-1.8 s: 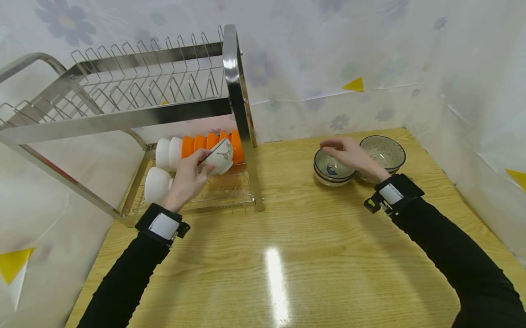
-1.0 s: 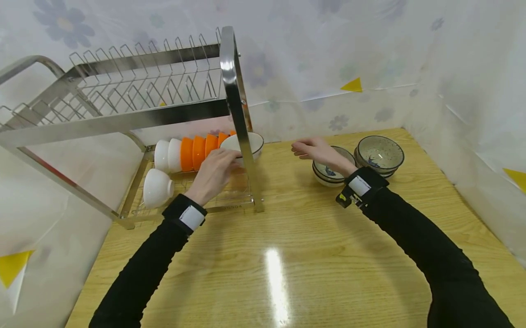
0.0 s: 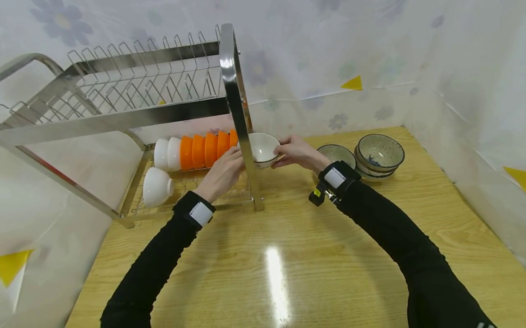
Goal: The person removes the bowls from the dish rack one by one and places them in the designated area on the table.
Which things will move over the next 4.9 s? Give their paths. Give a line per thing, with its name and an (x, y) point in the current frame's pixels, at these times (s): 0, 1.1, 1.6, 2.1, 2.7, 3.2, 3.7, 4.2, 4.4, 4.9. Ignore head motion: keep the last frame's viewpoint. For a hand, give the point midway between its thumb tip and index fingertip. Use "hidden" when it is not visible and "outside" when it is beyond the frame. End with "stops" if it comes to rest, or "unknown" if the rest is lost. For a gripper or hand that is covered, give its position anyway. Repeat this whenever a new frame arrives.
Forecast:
cream bowl with dark rim: (261, 150) (297, 143) (317, 142) (333, 149) (335, 153) (336, 157) stops
left hand: (253, 161) (235, 162) (224, 164) (218, 166) (217, 167) (217, 168) (217, 170) (213, 172) stops
right hand: (274, 151) (311, 145) (331, 142) (346, 141) (347, 138) (339, 139) (338, 142) stops

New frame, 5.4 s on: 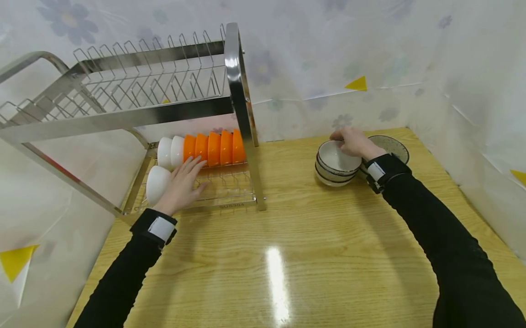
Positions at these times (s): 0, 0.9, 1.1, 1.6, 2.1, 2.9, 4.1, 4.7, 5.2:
small white bowl: (158, 184) (158, 184) (163, 185) (162, 185) (162, 185) (186, 173) (237, 158) (256, 150) (266, 150)
left hand: (208, 172) (162, 165) (156, 168) (160, 175) (159, 173) (187, 163) (240, 171) (253, 168) (254, 162)
right hand: (339, 141) (342, 136) (345, 137) (346, 139) (346, 139) (339, 140) (289, 155) (272, 156) (280, 161)

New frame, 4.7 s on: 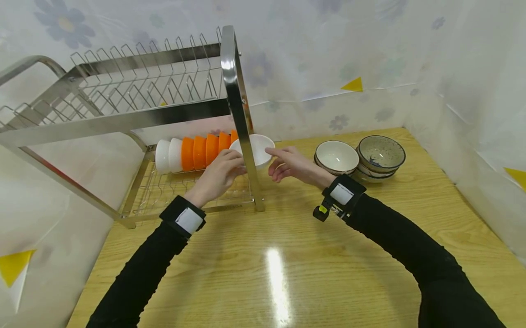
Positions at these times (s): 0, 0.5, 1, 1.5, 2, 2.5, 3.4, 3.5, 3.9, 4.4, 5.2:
small white bowl: (253, 151) (263, 150) (280, 155) (286, 166) (288, 170) (288, 172) stops
left hand: (251, 169) (252, 163) (236, 161) (232, 164) unknown
right hand: (269, 157) (278, 162) (293, 165) (298, 176) (300, 181) (300, 183) (300, 196) stops

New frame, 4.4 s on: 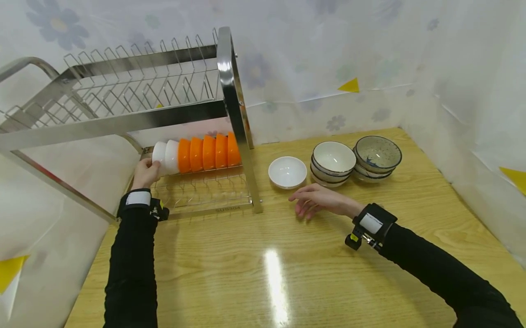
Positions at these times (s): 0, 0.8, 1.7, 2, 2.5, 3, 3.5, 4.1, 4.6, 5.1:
small white bowl: (159, 157) (156, 152) (150, 144) (166, 138) (215, 134) (246, 141) (257, 150) (271, 154) (285, 163) (288, 167)
left hand: (159, 160) (151, 155) (144, 147) (160, 141) (211, 143) (240, 156) (251, 160) (247, 160) (220, 157) (195, 156)
right hand: (295, 199) (295, 197) (296, 196) (295, 190) (291, 177) (280, 162) (271, 156) (282, 171) (292, 181) (295, 183)

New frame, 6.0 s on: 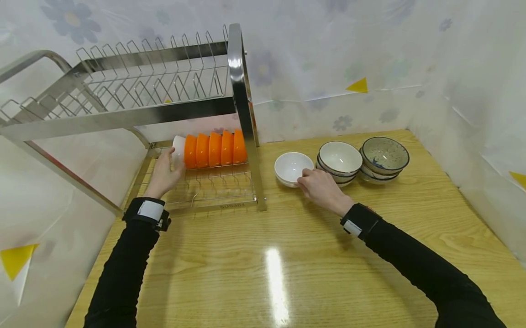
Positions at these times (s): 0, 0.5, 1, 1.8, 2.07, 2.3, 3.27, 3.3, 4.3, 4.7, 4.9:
small white bowl: (178, 149) (178, 149) (178, 149) (178, 150) (179, 151) (178, 150) (171, 150) (171, 150) (160, 139) (174, 135) (180, 133)
left hand: (180, 154) (177, 154) (175, 150) (178, 155) (177, 159) (177, 159) (171, 155) (171, 155) (158, 144) (169, 140) (176, 137)

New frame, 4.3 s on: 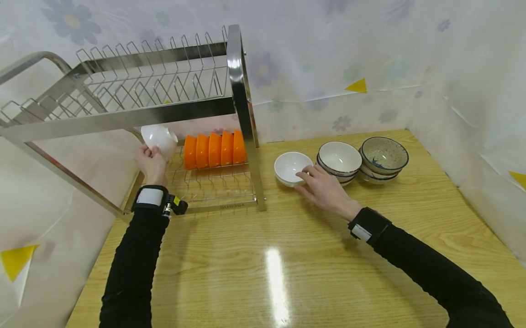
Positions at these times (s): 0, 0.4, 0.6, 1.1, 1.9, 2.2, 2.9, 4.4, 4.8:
small white bowl: (159, 139) (174, 136) (180, 133) (205, 129) (241, 136) (255, 141) (269, 150) (290, 159) (293, 163)
left hand: (157, 145) (169, 141) (176, 137) (200, 134) (239, 146) (249, 151) (260, 162) (247, 160) (244, 161)
right hand: (299, 182) (299, 180) (298, 180) (297, 178) (293, 163) (287, 154) (280, 159) (298, 175) (303, 179)

